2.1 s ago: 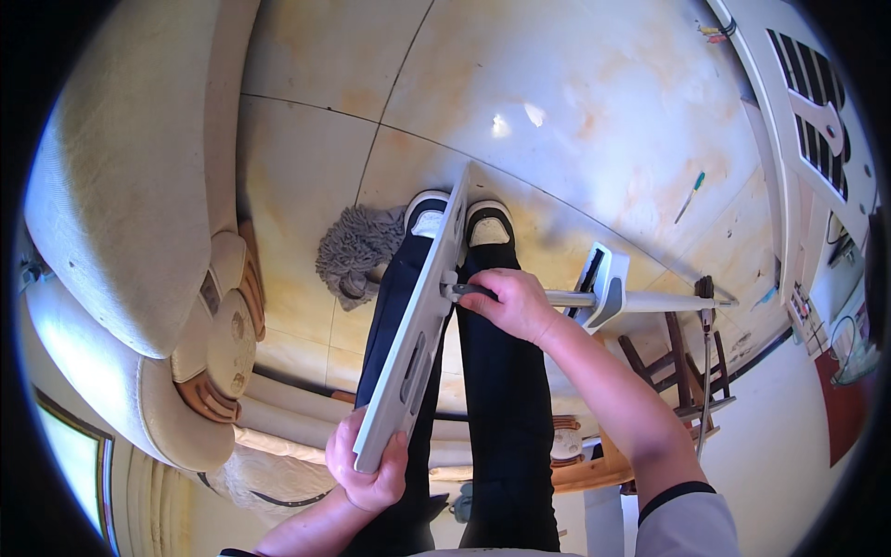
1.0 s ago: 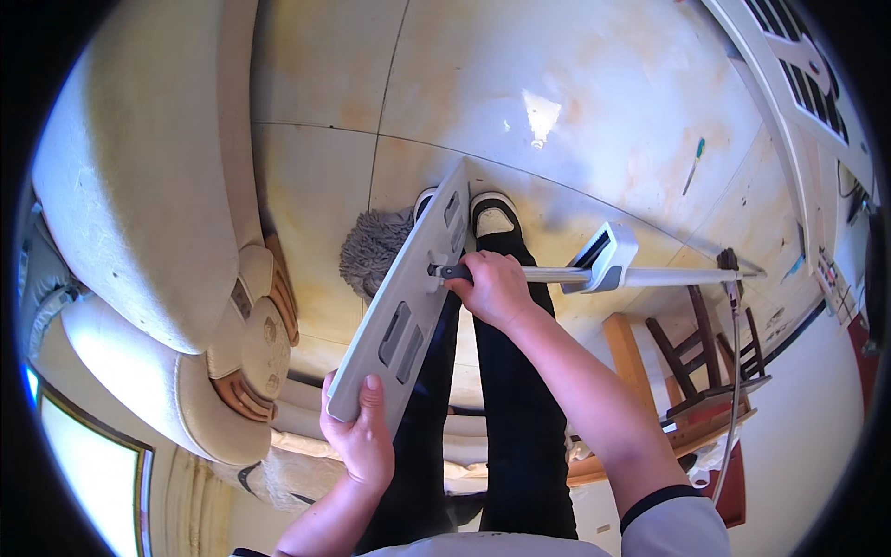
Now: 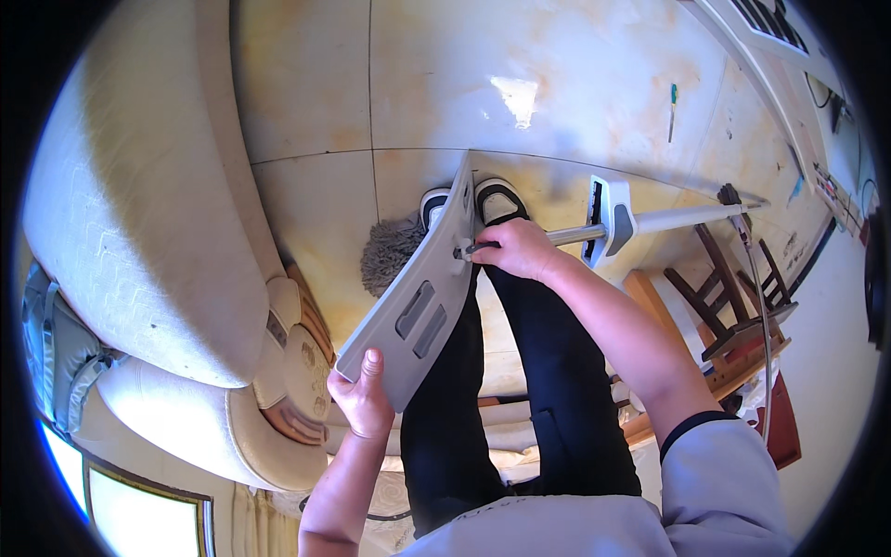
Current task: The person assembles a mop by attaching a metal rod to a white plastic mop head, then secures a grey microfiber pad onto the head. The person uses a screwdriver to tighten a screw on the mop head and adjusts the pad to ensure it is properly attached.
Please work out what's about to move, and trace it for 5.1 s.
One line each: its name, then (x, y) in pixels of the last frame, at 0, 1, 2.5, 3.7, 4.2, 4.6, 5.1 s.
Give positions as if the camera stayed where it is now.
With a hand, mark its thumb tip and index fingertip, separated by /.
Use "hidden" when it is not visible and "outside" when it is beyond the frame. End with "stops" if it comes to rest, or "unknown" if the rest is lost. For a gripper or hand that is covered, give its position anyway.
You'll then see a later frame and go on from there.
white flat mop with metal handle: (454, 253) (456, 247) (474, 249) (407, 244) (370, 313) (333, 336) (404, 266)
left hand: (370, 349)/(368, 334) (414, 353)/(406, 344) (396, 335)/(388, 327) (317, 310)/(309, 294) (300, 395)/(295, 380) (373, 429)/(360, 415) (435, 376)/(421, 361)
right hand: (473, 259)/(480, 248) (475, 256)/(486, 250) (490, 261)/(502, 257) (476, 235)/(494, 221) (451, 271)/(473, 254) (420, 289)/(440, 270) (478, 247)/(492, 232)

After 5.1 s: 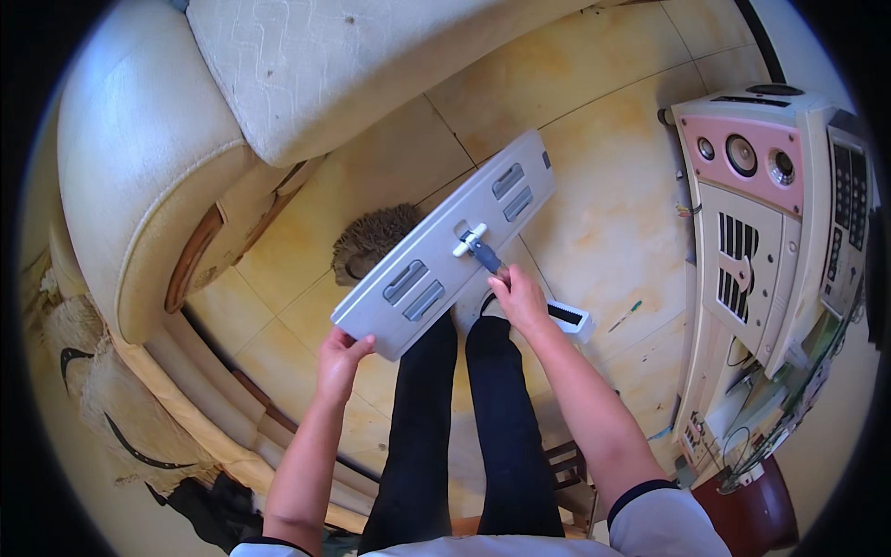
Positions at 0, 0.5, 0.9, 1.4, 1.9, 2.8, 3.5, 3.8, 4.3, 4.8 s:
white flat mop with metal handle: (469, 240) (503, 257) (489, 269) (474, 272) (449, 276) (449, 276) (449, 276) (444, 281) (441, 284) (464, 275)
grey microfiber mop pad: (373, 241) (373, 241) (386, 243) (368, 246) (408, 243) (483, 166) (457, 228) (460, 227) (464, 217) (515, 190)
left hand: (373, 342)/(367, 321) (363, 289)/(335, 268) (368, 252)/(353, 235) (367, 224)/(379, 215) (414, 274)/(419, 227) (418, 204)/(406, 188) (404, 278)/(396, 263) (403, 280)/(397, 270) (406, 265)/(395, 252) (491, 210)/(483, 183)
right hand: (492, 281)/(505, 281) (522, 294)/(528, 288) (514, 307)/(517, 302) (500, 304)/(503, 300) (428, 237)/(431, 220) (569, 188)/(564, 182) (529, 228)/(528, 213) (519, 225)/(536, 219) (521, 219)/(511, 216) (524, 219)/(508, 217)

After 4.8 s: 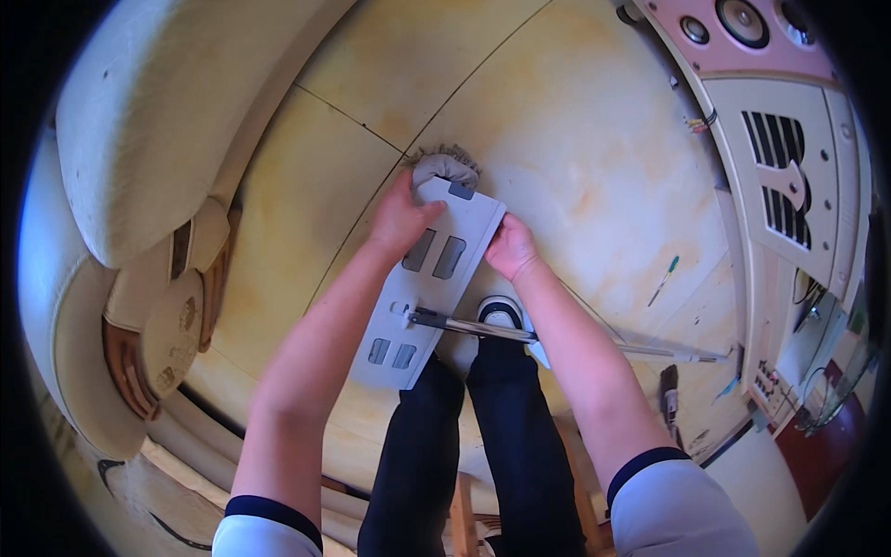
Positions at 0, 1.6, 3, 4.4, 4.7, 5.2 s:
white flat mop with metal handle: (406, 315) (396, 318) (389, 260) (309, 294) (201, 362) (189, 402)
grey microfiber mop pad: (443, 166) (423, 198) (407, 171) (338, 267) (357, 248) (302, 211)
left hand: (439, 205)/(420, 173) (353, 232)/(352, 230) (398, 219)/(399, 240) (333, 336)/(333, 343) (385, 337)/(376, 336) (339, 362)/(342, 350)
right hand: (495, 201)/(475, 205) (452, 246)/(466, 233) (491, 177)/(471, 189) (411, 401)/(351, 364) (353, 375)/(307, 337) (318, 362)/(280, 334)

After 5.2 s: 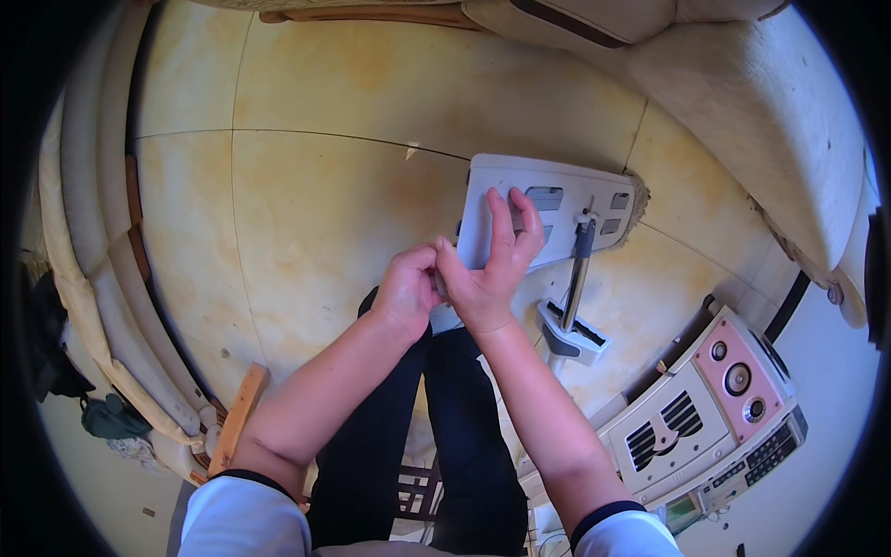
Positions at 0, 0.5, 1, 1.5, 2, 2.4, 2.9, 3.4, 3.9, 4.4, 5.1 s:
white flat mop with metal handle: (583, 216) (590, 216) (570, 212) (519, 263) (500, 250) (522, 268) (523, 264) (499, 271) (492, 251) (502, 271) (514, 267)
grey microfiber mop pad: (635, 202) (643, 206) (459, 263) (412, 243) (550, 225) (448, 173) (433, 223) (427, 167) (460, 162) (460, 159) (454, 163)
left hand: (437, 250)/(452, 246) (473, 234)/(465, 235) (424, 262)/(422, 251) (382, 211)/(389, 207) (397, 178)/(403, 174) (423, 180)/(426, 181) (414, 165)/(409, 172) (401, 152)/(392, 155) (424, 159)/(414, 162) (430, 157)/(419, 158) (436, 179)/(416, 177)
right hand: (448, 240)/(489, 191) (465, 251)/(496, 191) (470, 215)/(481, 137) (476, 207)/(514, 152) (451, 220)/(483, 170) (498, 204)/(534, 165) (504, 196)/(538, 168) (473, 209)/(506, 185) (454, 211)/(481, 174) (479, 174)/(468, 179) (470, 169)/(486, 160)

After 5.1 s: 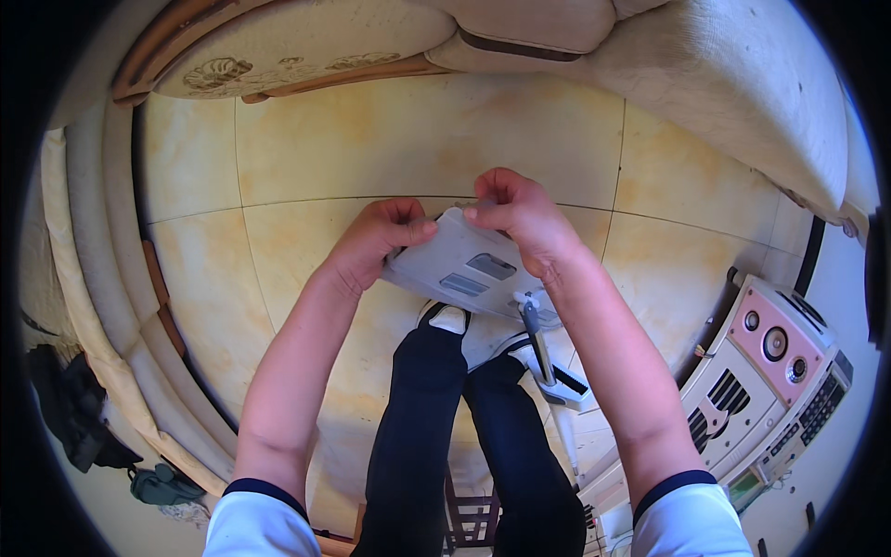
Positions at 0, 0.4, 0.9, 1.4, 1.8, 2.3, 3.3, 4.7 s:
white flat mop with metal handle: (523, 295) (522, 303) (514, 303) (512, 304) (506, 312) (531, 315) (560, 339) (591, 354)
grey microfiber mop pad: (448, 212) (411, 272) (481, 231) (474, 247) (462, 255) (481, 262) (522, 337) (589, 323)
left hand: (435, 230)/(418, 231) (438, 231)/(439, 233) (459, 244)/(445, 243) (474, 256)/(450, 261) (472, 262)/(453, 270) (494, 263)/(472, 258) (501, 323)/(487, 340) (535, 293)/(525, 315)
right hand: (464, 214)/(477, 201) (455, 224)/(452, 228) (465, 245)/(482, 229) (482, 252)/(499, 244) (490, 260)/(489, 258) (497, 254)/(503, 245) (517, 351)/(526, 339) (550, 318)/(566, 309)

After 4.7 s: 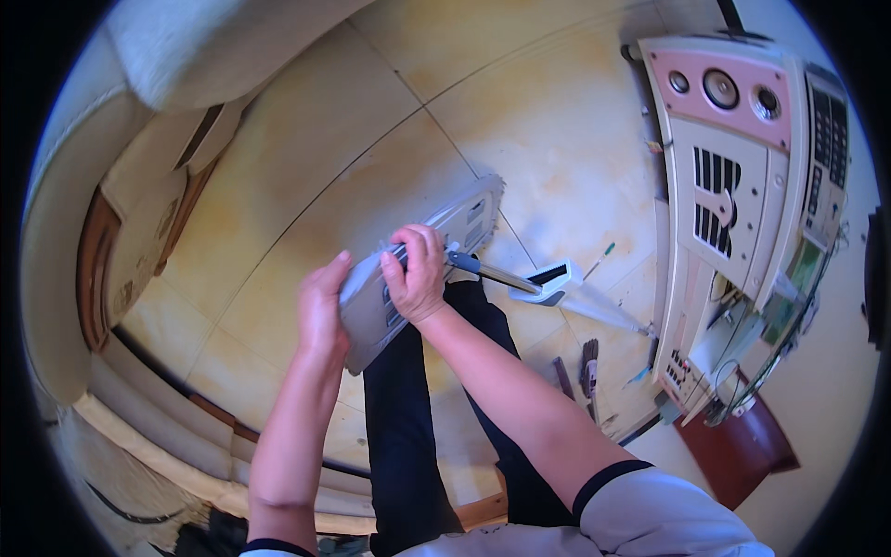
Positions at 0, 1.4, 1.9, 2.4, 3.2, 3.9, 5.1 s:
white flat mop with metal handle: (451, 253) (457, 227) (457, 242) (448, 250) (487, 285) (509, 290) (526, 312)
grey microfiber mop pad: (425, 231) (376, 238) (410, 242) (431, 253) (466, 284) (480, 288) (474, 261)
left hand: (342, 255)/(352, 273) (280, 241)/(312, 281) (318, 280)/(365, 297) (456, 340)/(427, 316) (532, 369)/(505, 333) (542, 358)/(519, 331) (536, 315)/(490, 282)
right hand: (382, 255)/(397, 236) (373, 231)/(384, 223) (377, 281)/(391, 293) (443, 284)/(453, 289) (505, 317)/(513, 323) (528, 318)/(535, 326) (525, 295)/(529, 289)

